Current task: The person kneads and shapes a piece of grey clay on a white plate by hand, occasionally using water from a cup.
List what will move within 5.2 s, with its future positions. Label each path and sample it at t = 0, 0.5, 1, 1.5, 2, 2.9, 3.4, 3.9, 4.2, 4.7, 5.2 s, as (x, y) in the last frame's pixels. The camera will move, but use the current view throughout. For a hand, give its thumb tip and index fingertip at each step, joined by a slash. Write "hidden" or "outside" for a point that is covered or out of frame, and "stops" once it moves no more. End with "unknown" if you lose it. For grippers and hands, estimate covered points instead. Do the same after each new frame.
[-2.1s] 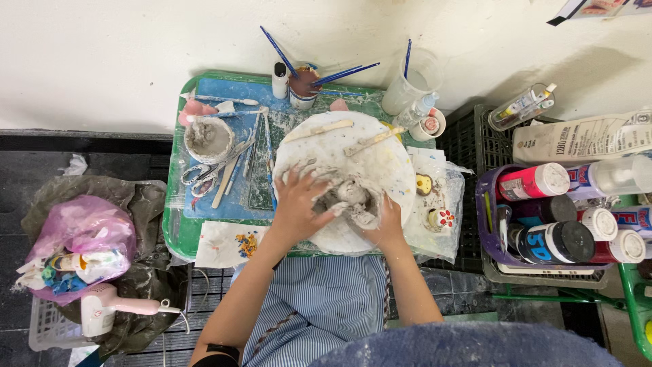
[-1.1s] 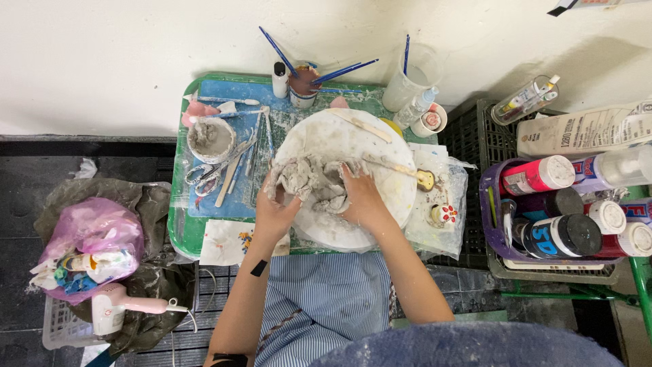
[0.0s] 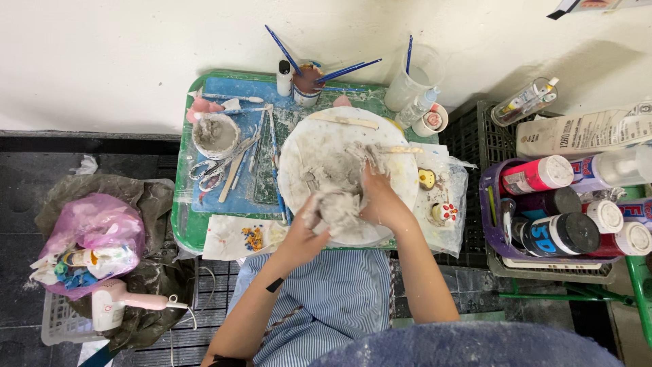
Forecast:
grey clay lump: (342, 189) (348, 189) (341, 191) (328, 194) (335, 193) (395, 202) (379, 133) (355, 191) (355, 200) (341, 195) (396, 186)
left hand: (335, 228)/(338, 195) (321, 211)/(315, 178) (283, 180)/(258, 160) (289, 178)/(269, 159) (292, 180)/(274, 157) (298, 182)/(278, 158) (298, 183)/(277, 158) (299, 185)/(278, 160) (300, 182)/(279, 159) (301, 185)/(279, 159) (300, 185)/(276, 154)
right hand: (354, 212)/(364, 155) (355, 216)/(367, 166) (339, 213)/(343, 167) (330, 215)/(327, 180) (345, 221)/(345, 177) (378, 205)/(388, 185) (363, 133)/(373, 117) (360, 216)/(361, 181) (363, 234)/(365, 194) (349, 211)/(334, 188) (405, 183)/(397, 169)

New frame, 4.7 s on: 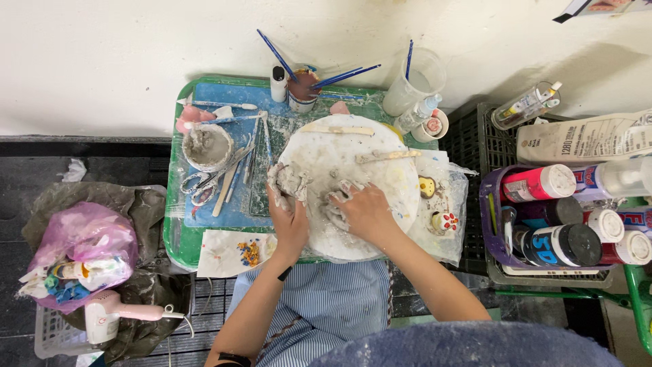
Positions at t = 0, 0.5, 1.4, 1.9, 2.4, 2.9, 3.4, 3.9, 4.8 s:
grey clay lump: (339, 204) (394, 192) (383, 191) (378, 204) (366, 202) (359, 194) (368, 194) (363, 189) (344, 190)
left hand: (299, 195)/(276, 170) (298, 195)/(273, 165) (298, 196)/(279, 170) (299, 193)/(277, 169) (298, 203)/(274, 180) (306, 199)/(286, 179) (309, 194)/(286, 172) (310, 204)/(285, 180) (322, 210)/(301, 182)
right hand: (348, 220)/(333, 197) (403, 190)/(395, 176) (389, 189)/(392, 166) (385, 229)/(382, 191) (357, 217)/(365, 188) (352, 205)/(360, 178) (363, 192)/(362, 174) (354, 204)/(354, 184) (362, 230)/(360, 194)

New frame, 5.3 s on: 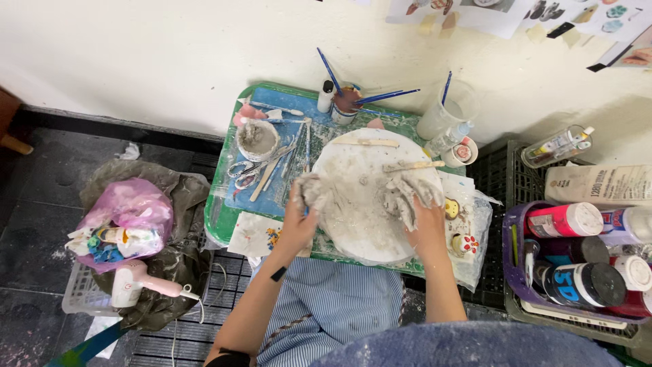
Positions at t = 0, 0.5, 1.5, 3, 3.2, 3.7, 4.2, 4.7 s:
grey clay lump: (403, 199) (392, 186) stops
clay-smeared white cup: (258, 140) (258, 140) (259, 139) (261, 136) (259, 137) (289, 184) (262, 187) (255, 184)
left hand: (322, 201)/(316, 177) (273, 192)/(242, 158) (257, 139)/(258, 119) (272, 164)/(242, 104) (270, 165)/(240, 100) (287, 218)/(280, 154) (263, 220)/(250, 160) (261, 202)/(263, 178)
right hand: (405, 225)/(416, 194) (386, 210)/(405, 171) (386, 215)/(410, 177) (384, 209)/(412, 175) stops

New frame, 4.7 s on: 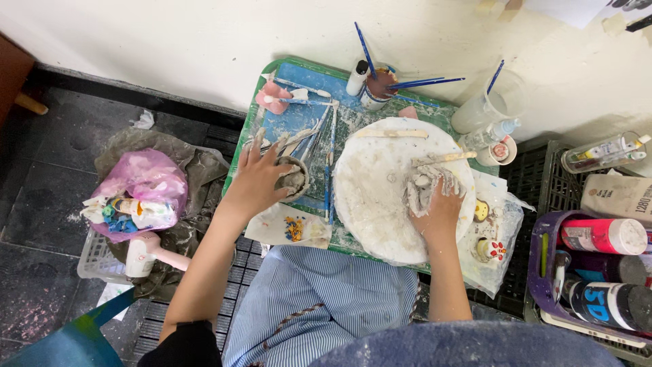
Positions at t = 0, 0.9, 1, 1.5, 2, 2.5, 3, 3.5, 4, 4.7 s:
grey clay lump: (424, 190) (423, 189) (424, 187) (424, 187) (423, 187) (423, 188) (422, 187) (423, 187) (424, 188) (490, 195)
left hand: (287, 194)/(291, 169) (281, 192)/(282, 170) (274, 187)/(276, 170) (290, 188)/(288, 159) (266, 189)/(269, 166) (269, 185)/(269, 168) (271, 184)/(266, 170) (267, 195)/(277, 177) (276, 191)/(276, 174) (375, 216)/(376, 191)

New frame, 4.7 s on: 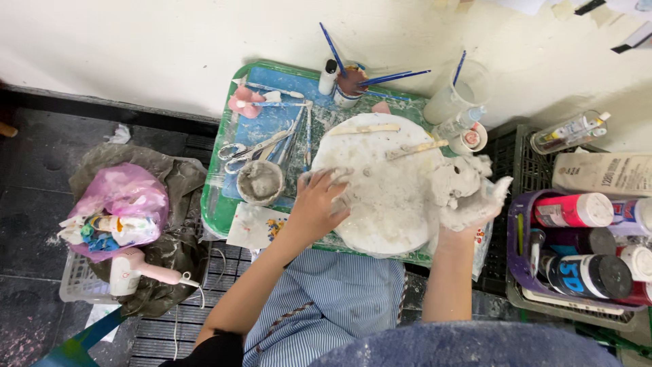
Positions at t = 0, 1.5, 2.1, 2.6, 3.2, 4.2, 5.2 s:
grey clay lump: (455, 181) (402, 190) (381, 185) (355, 173) (353, 170) (355, 177) (372, 172)
wooden sculpting stick: (418, 149) (418, 149) (418, 149) (418, 149) (418, 149) hidden (391, 190)
left hand: (347, 212)/(346, 188) (337, 200)/(333, 161) (339, 198)/(335, 160) (335, 202)/(323, 167) (340, 202)/(328, 165) (355, 191)/(342, 162) (372, 173)/(375, 159)
right hand: (499, 177)/(480, 161) (392, 195)/(410, 174) (407, 199)/(424, 158) (360, 190)/(366, 156) (356, 178)/(358, 150) (432, 201)/(446, 171) (405, 228)/(413, 193)

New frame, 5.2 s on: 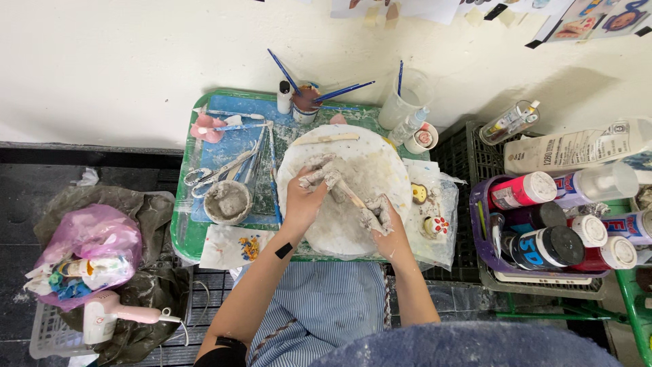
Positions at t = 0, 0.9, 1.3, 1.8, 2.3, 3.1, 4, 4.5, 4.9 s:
grey clay lump: (331, 178) (333, 173) (326, 172) (324, 172) (330, 172) (335, 195) (370, 187) (392, 192) (381, 199)
wooden sculpting stick: (348, 193) (365, 145) stops
left hand: (331, 179)/(332, 166) (326, 185)/(318, 157) (322, 189)/(310, 164) (321, 192)/(311, 170) (322, 191)/(311, 168) (318, 219)/(332, 188) (320, 199)/(311, 174) stops
right hand: (372, 227)/(376, 194) (378, 170)/(387, 144) (334, 187)/(332, 160) (330, 183)/(336, 155) (348, 185)/(346, 150) (346, 211)/(355, 172) (381, 188)/(389, 167) (402, 187)/(399, 172) (367, 213)/(386, 182)

